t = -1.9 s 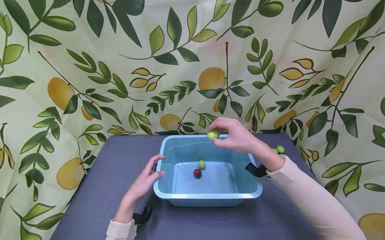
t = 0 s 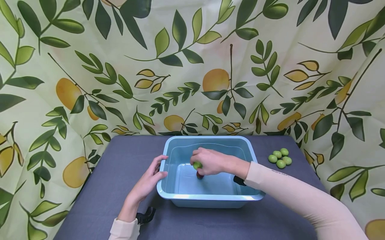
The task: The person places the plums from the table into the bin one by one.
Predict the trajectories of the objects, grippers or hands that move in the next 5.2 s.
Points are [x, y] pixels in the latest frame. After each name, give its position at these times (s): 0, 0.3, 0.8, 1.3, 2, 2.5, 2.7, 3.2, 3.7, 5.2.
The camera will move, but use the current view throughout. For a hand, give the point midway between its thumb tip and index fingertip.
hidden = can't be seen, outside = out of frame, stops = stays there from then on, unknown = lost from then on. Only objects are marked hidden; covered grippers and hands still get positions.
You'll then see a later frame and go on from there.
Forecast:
green plum: [197, 165] [197, 170] [197, 177] [201, 189] hidden hidden hidden hidden hidden hidden
right hand: [196, 170] [196, 174] [196, 181] [197, 177] [205, 163] [213, 154] [217, 151] [225, 146] [244, 135] [279, 155]

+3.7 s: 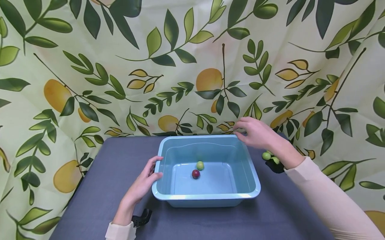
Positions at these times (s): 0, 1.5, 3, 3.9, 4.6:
green plum: [276, 160] [276, 160] [274, 164] [272, 158] [269, 150]
right hand: [237, 134] [273, 152] [275, 167] [272, 160] [269, 152]

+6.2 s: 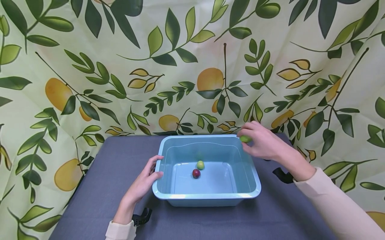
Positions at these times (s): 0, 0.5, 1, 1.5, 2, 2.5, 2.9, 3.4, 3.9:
green plum: [245, 138] [235, 137] [222, 139] [211, 141] [202, 143] [195, 143] [188, 148] [186, 159] [187, 168]
right hand: [244, 142] [234, 142] [222, 143] [212, 147] [204, 149] [196, 150] [189, 155] [186, 166] [186, 174]

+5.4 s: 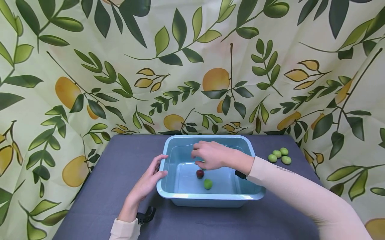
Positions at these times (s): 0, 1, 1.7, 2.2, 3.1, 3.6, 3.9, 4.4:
right hand: [197, 164] [223, 147] [244, 143] [259, 141] [278, 145] [285, 151] [286, 154] [288, 158]

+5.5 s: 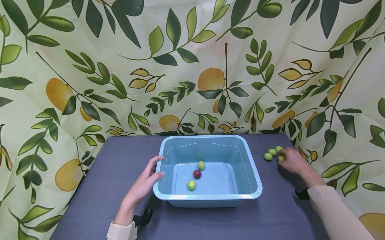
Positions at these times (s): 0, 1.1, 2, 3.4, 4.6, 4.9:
green plum: [282, 158] [274, 144] [257, 137] [228, 138] [201, 144] [197, 146]
right hand: [282, 160] [274, 147] [258, 141] [229, 142] [201, 148] [197, 150]

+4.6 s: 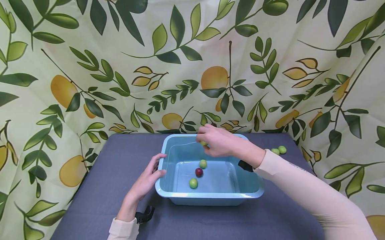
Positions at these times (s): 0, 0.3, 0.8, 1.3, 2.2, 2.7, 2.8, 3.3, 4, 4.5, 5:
green plum: [204, 143] [200, 145] [193, 151] [187, 156] [187, 165] [189, 170] stops
right hand: [204, 146] [199, 148] [194, 155] [188, 161] [187, 169] [186, 169] [186, 168] [185, 163] [194, 160] [209, 151] [225, 136]

